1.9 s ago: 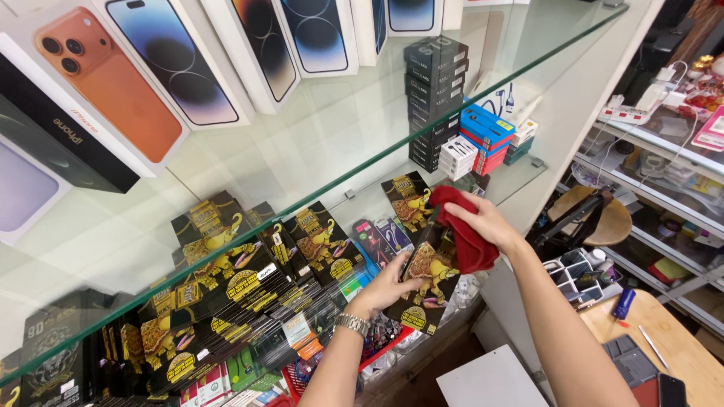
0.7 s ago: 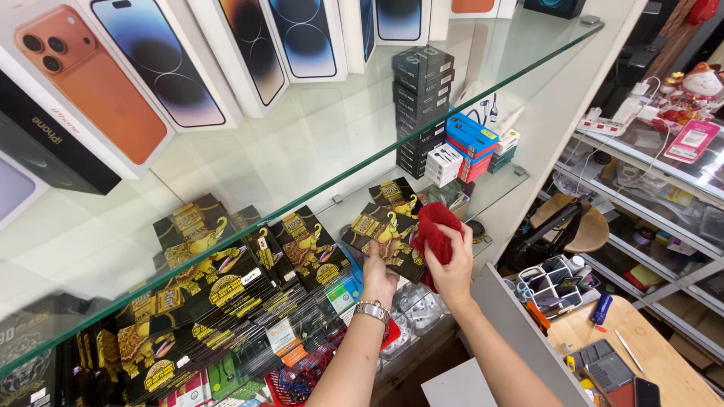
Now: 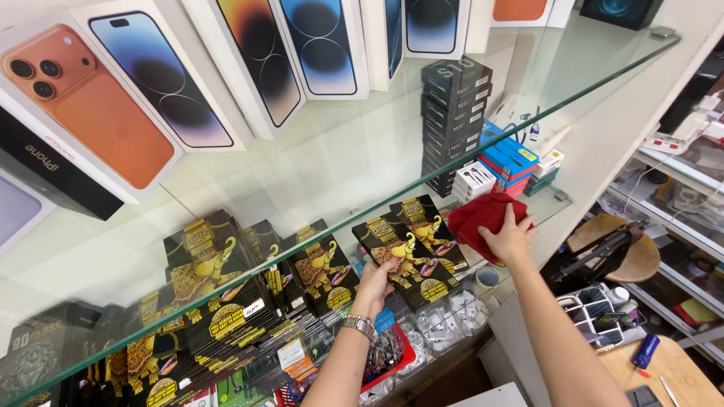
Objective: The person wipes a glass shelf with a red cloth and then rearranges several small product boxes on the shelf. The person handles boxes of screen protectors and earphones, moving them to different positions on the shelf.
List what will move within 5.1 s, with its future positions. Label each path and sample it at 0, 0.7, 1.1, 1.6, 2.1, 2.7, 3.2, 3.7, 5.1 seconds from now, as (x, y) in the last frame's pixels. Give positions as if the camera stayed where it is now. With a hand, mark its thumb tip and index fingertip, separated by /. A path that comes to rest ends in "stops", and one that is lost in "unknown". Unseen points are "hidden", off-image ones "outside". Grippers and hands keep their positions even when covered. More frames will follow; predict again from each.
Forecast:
red cloth: (486, 223) (496, 224) (496, 224) (496, 224) (496, 224) (457, 227) (246, 291) (283, 308) (466, 254)
black and gold elephant screen protector box: (404, 260) (435, 243) (408, 238) (404, 232) (405, 229) (397, 223) stops
black and gold elephant screen protector box: (213, 274) (213, 274) (213, 274) (213, 274) (213, 274) (213, 274) (220, 290) (243, 246) (412, 290)
left hand: (395, 258)/(391, 252) (418, 252)/(404, 234) (398, 255)/(395, 251) (393, 253)/(389, 242) (395, 251)/(388, 247) (350, 260)/(351, 250) (179, 298)/(171, 285) (235, 282)/(222, 254) (404, 285)/(405, 274)
right hand: (483, 223)/(512, 199) (456, 248)/(465, 237) (431, 238)/(437, 227) (426, 233)/(430, 220) (431, 223)/(439, 211) (453, 235)/(472, 218) (240, 304)/(255, 256) (273, 321)/(282, 266) (473, 238)/(478, 237)

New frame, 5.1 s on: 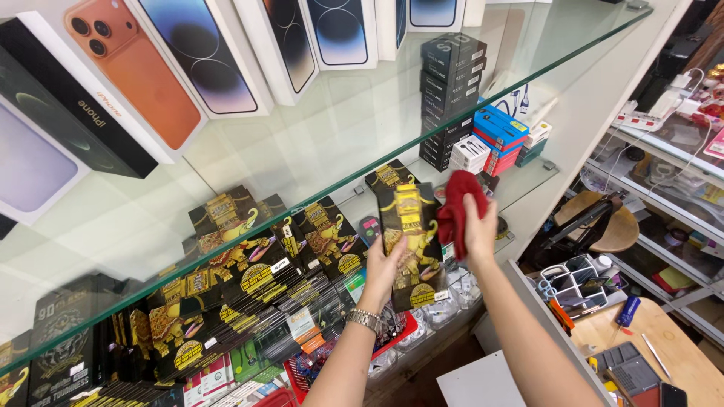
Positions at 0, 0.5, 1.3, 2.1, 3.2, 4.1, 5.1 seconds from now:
red cloth: (460, 210) (430, 212) (470, 192) stops
black and gold elephant screen protector box: (412, 245) (381, 223) (369, 221) (367, 213) (361, 208) (358, 214) (358, 214)
black and gold elephant screen protector box: (242, 243) (242, 243) (242, 243) (242, 243) (242, 243) (257, 238) (393, 230)
left hand: (404, 239)/(405, 232) (355, 215)/(364, 221) (352, 214)/(335, 212) (385, 236)/(365, 215) (401, 239)/(390, 209) (233, 254)/(232, 249) (359, 217)/(389, 221)
right hand: (466, 194)/(471, 194) (433, 223)/(447, 208) (401, 230)/(403, 207) (406, 241)/(404, 210) (413, 206)/(418, 183) (290, 233)/(287, 227) (468, 208)/(481, 195)

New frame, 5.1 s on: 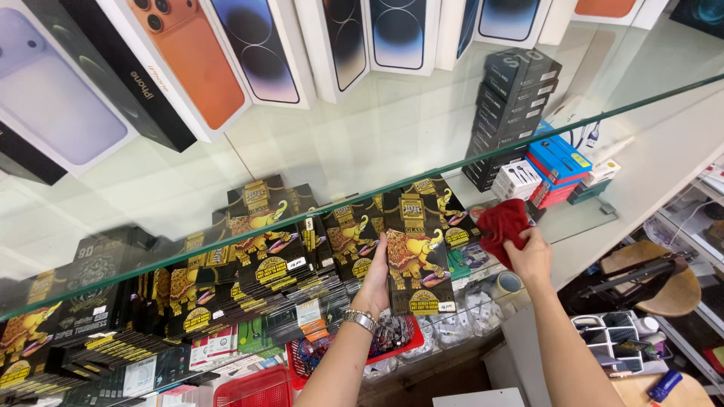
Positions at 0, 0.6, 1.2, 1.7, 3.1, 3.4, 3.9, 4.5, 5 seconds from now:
red cloth: (505, 228) (439, 234) (489, 271) (445, 253) (438, 267) (476, 249) (506, 214) stops
black and gold elephant screen protector box: (416, 253) (433, 300) (444, 295) (422, 306) (432, 303) (421, 277) (393, 236) (388, 222) (387, 220)
left hand: (383, 234)/(414, 243) (425, 270)/(437, 270) (432, 315)/(428, 293) (407, 270)/(419, 268) (400, 250)/(420, 253) (405, 260)/(408, 258) (382, 239)/(367, 234) (383, 262)/(374, 235) (402, 273)/(391, 230)
right hand: (502, 243)/(520, 231) (448, 251)/(450, 222) (495, 244)/(497, 241) (449, 258)/(461, 230) (423, 294)/(424, 255) (479, 244)/(486, 227) (430, 248)/(429, 238) (415, 231)/(417, 213) (422, 260)/(406, 235)

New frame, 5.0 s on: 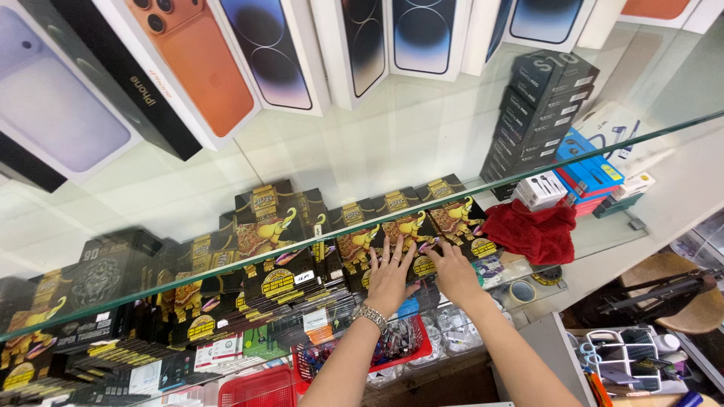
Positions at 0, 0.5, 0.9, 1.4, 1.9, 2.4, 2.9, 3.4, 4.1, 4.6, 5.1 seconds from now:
red cloth: (532, 232) (532, 232) (532, 232) (532, 232) (532, 232) (532, 232) (544, 249) (443, 271) (504, 295) (476, 270) (516, 277)
black and gold elephant screen protector box: (273, 241) (273, 241) (273, 241) (273, 241) (297, 240) (428, 239) (444, 271) (463, 306) (437, 282) (473, 302) (486, 315)
left hand: (417, 286)/(408, 240) (449, 279)/(457, 240) (451, 286)/(448, 249) (338, 236)/(336, 223) (275, 249)/(255, 234) (405, 222)/(417, 218) (425, 248)/(443, 252) (408, 248)/(438, 242) (426, 272)/(437, 271) (480, 323)/(469, 321) (489, 329)/(489, 317)
right hand: (440, 274)/(424, 246) (494, 241)/(496, 223) (474, 268)/(480, 231) (365, 241)/(361, 226) (329, 245)/(328, 240) (467, 251)/(460, 240) (535, 261)/(547, 245) (436, 298)/(447, 262) (508, 316)/(526, 297) (494, 292)/(515, 269) (538, 302)/(540, 282)

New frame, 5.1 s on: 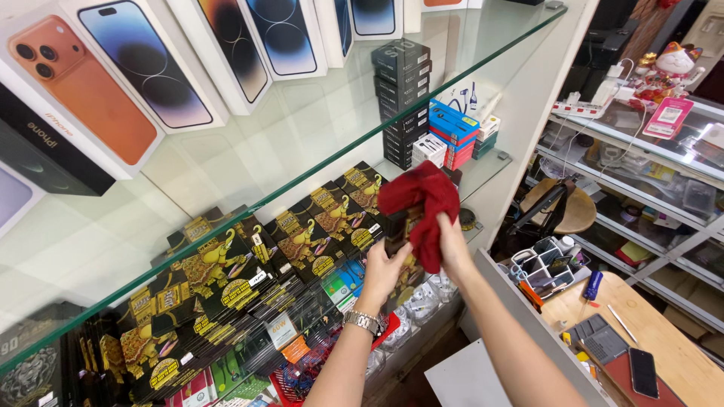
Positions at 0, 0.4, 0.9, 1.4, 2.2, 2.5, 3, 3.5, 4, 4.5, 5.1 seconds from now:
red cloth: (423, 206) (443, 254) (440, 219) (428, 182) (428, 182) (428, 182) (428, 182) (428, 182) (428, 182) (430, 182) (367, 226)
black and gold elephant screen protector box: (407, 237) (365, 221) (385, 242) (345, 226) (330, 207) (329, 206) (307, 204) stops
black and gold elephant screen protector box: (218, 262) (218, 262) (218, 262) (218, 262) (218, 262) (218, 262) (218, 262) (224, 256) (320, 216) (357, 217) (373, 233)
left hand: (411, 244)/(409, 238) (337, 215)/(349, 210) (361, 223)/(367, 228) (326, 220)/(320, 224) (344, 237)/(322, 227) (346, 238)/(323, 227) (255, 226)/(248, 208) (189, 270)/(173, 267) (300, 206)/(310, 205) (318, 206)/(351, 206) (336, 217)/(360, 214)
right hand: (442, 216)/(441, 203) (455, 248)/(455, 234) (443, 209)/(452, 198) (381, 211)/(377, 203) (353, 209)/(350, 196) (354, 209)/(352, 199) (291, 215)/(293, 207) (255, 245)/(253, 239) (357, 216)/(346, 207) (428, 203)/(429, 174) (359, 257)/(364, 236)

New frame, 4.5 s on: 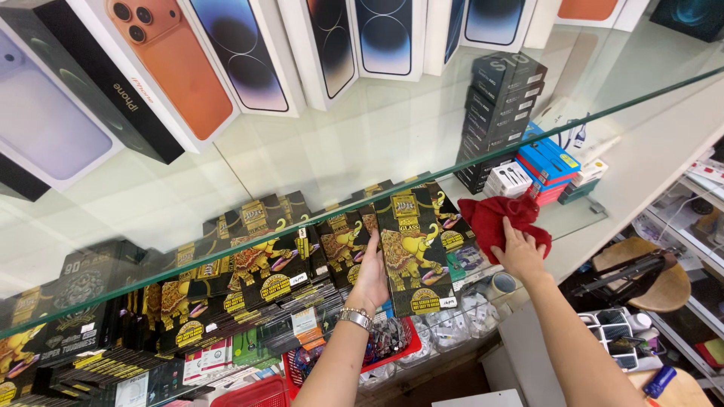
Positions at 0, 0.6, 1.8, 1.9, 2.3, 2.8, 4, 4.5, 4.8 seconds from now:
red cloth: (503, 226) (425, 276) (450, 314) (461, 328) (435, 281) (480, 281) (472, 263) (516, 233) (509, 220)
black and gold elephant screen protector box: (413, 251) (425, 272) (409, 260) (399, 251) (400, 256) (417, 269) (450, 294) (407, 275) (390, 245)
left hand: (374, 229)/(409, 236) (390, 245)/(416, 246) (408, 255)/(412, 249) (392, 242)/(396, 239) (392, 248)/(407, 247) (409, 259)/(419, 258) (443, 321)/(439, 311) (394, 263)/(379, 258) (372, 237)/(351, 228)
right hand: (492, 248)/(503, 216) (405, 304)/(418, 283) (455, 292)/(462, 280) (469, 300)/(476, 290) (454, 286)/(468, 270) (496, 277)/(510, 275) (498, 248)/(483, 246) (533, 219)/(536, 217) (421, 242)/(421, 226)

